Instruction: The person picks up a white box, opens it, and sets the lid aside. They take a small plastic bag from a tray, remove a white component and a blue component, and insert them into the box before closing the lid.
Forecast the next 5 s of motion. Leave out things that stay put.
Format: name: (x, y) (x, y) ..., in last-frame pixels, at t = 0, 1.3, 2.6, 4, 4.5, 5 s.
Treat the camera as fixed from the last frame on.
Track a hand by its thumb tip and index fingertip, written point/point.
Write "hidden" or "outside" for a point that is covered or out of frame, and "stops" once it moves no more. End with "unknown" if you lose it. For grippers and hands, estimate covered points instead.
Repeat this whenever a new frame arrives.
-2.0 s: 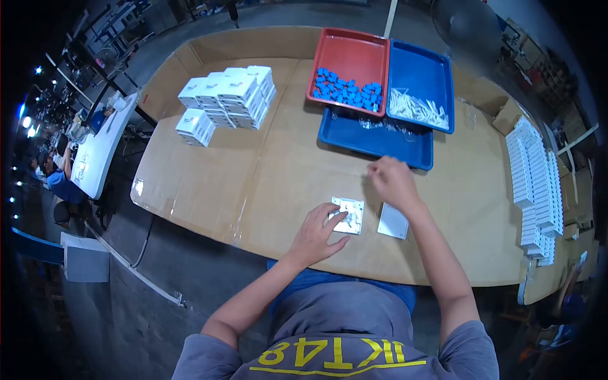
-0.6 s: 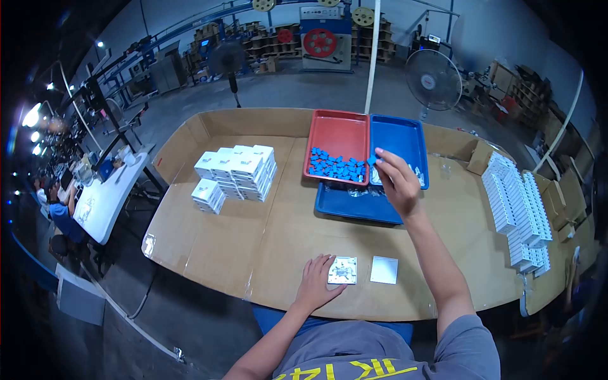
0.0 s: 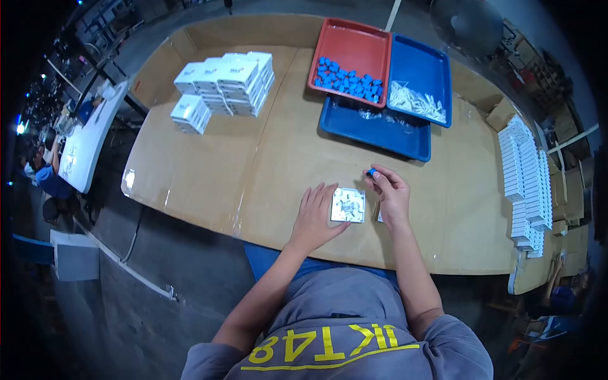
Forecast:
white plastic box base: (348, 205) (348, 205) (324, 210) (345, 218) (356, 222) (354, 225)
white square lid: (381, 214) (381, 214) (388, 205) (396, 182) (363, 193) (354, 204)
small blue connector: (371, 172) (337, 192) (335, 207) (362, 228) (372, 230) (371, 232)
left hand: (348, 223)/(336, 186) (342, 222)/(334, 184) (320, 205)/(308, 182) (325, 198)/(360, 202) (337, 200)/(364, 201) (335, 205)/(362, 204)
right hand: (377, 174)/(373, 166) (341, 204)/(338, 191) (387, 217)/(390, 206) (417, 173)/(390, 160) (368, 199)/(358, 185) (362, 212)/(350, 201)

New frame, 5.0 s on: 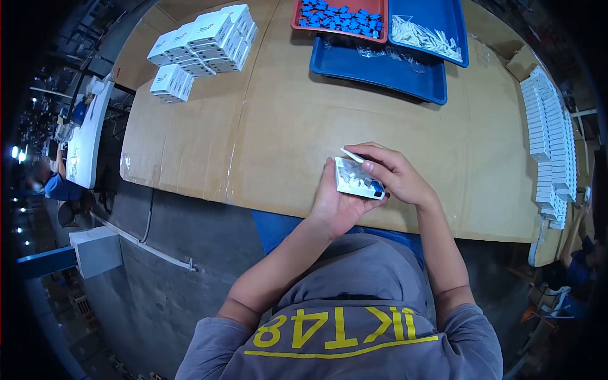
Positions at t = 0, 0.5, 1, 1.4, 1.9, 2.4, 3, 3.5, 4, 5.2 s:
white plastic box base: (358, 180) (356, 183) (354, 185) (339, 182) (339, 191) (351, 191) (367, 184) (364, 188) (364, 184) (359, 191)
white square lid: (353, 156) (351, 164) (345, 166) (349, 171) (348, 186) (366, 185) (374, 159) (363, 168) (362, 163) (367, 182)
small blue connector: (378, 189) (375, 193) (371, 194) hidden hidden hidden (386, 199) (382, 199) (379, 196) hidden
left hand: (331, 158)/(366, 155) (332, 160)/(367, 157) (332, 159)/(361, 158) (312, 155)/(350, 148) (310, 161)/(350, 145) (332, 155)/(373, 154) (334, 156)/(375, 156) (336, 159)/(371, 158) (341, 155)/(372, 158) (338, 162)/(367, 162)
right hand: (363, 166)/(348, 153) (358, 168)/(344, 160) (352, 171)/(339, 164) (357, 192)/(343, 158) (357, 217)/(343, 175) (365, 222)/(364, 169) (388, 163)/(363, 144) (371, 177)/(355, 159) (369, 167)/(354, 158) (370, 203)/(363, 168)

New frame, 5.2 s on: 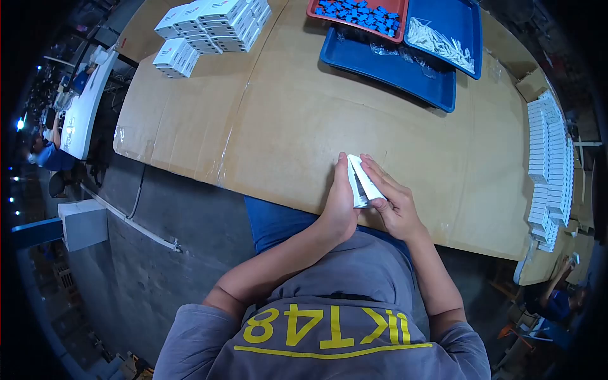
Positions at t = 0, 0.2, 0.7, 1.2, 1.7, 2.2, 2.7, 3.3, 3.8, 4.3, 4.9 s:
white plastic box base: (356, 187) (359, 190) (360, 194) (365, 190) (365, 180) stops
white square lid: (367, 180) (370, 183) (372, 191) (383, 186) (383, 175) (410, 154) (377, 153) (363, 157) (362, 151) (363, 149) (364, 155)
left hand: (338, 155)/(368, 159) (342, 156)/(370, 160) (345, 159)/(379, 160) (355, 152)/(387, 161) (354, 143)/(384, 156) (348, 143)/(385, 156) (343, 147)/(381, 151) stops
right hand: (368, 201)/(364, 165) (369, 208)/(366, 168) (368, 222)/(369, 176) (371, 216)/(384, 171) (376, 200)/(376, 157) (432, 144)/(400, 125) (384, 160)/(370, 144) (371, 162)/(358, 152) (368, 153)/(357, 152) (368, 151)/(360, 160) (371, 161)/(363, 151)

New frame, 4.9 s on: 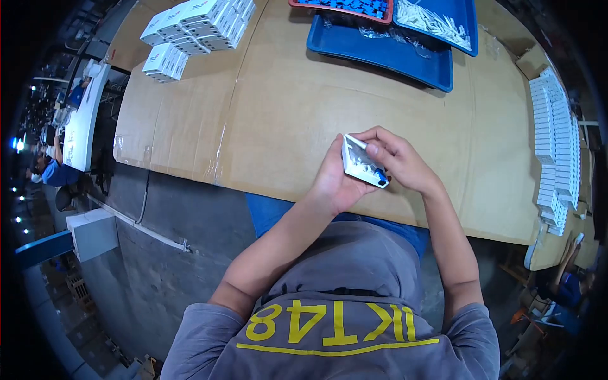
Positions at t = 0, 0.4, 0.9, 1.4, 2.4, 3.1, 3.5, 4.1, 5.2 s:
white plastic box base: (364, 163) (351, 168) (360, 174) (388, 174) (386, 177) (384, 172) (373, 175) (367, 163) (370, 164)
white square lid: (358, 142) (359, 164) (362, 172) (387, 189) (385, 189) (383, 182) (372, 184) (368, 173) (368, 173)
left hand: (340, 135)/(372, 136) (331, 140)/(364, 140) (367, 157)/(368, 132) (379, 186)/(381, 164) (377, 197)/(378, 163) (376, 188)/(377, 153) (376, 192)/(375, 166) (368, 180)/(361, 153) (359, 177)/(355, 153)
right hand: (365, 148)/(357, 138) (361, 191)/(355, 148) (372, 201)/(372, 157) (404, 182)/(399, 161) (383, 204)/(390, 168) (383, 192)/(388, 161) (383, 191)/(387, 159) (384, 178)/(390, 159) (379, 183)/(391, 167)

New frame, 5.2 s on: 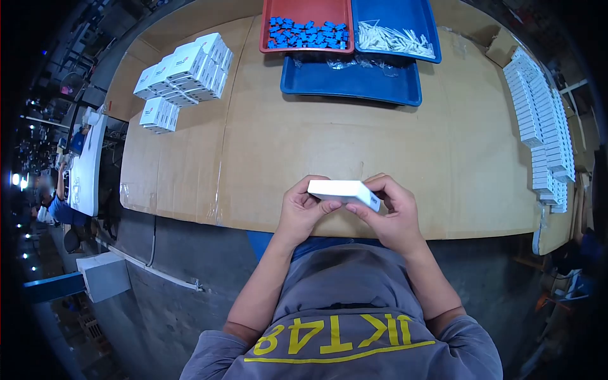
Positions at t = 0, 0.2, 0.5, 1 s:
white plastic box base: (344, 192) (359, 189) (338, 197) (358, 201)
white square lid: (343, 199) (359, 198) (338, 203) (358, 209)
left hand: (337, 205)/(331, 183) (349, 209)/(343, 181) (344, 209)/(341, 184) (346, 212)/(344, 195)
right hand: (352, 207)/(361, 192) (363, 207)/(383, 173) (360, 208)/(363, 174) (359, 214)/(361, 195)

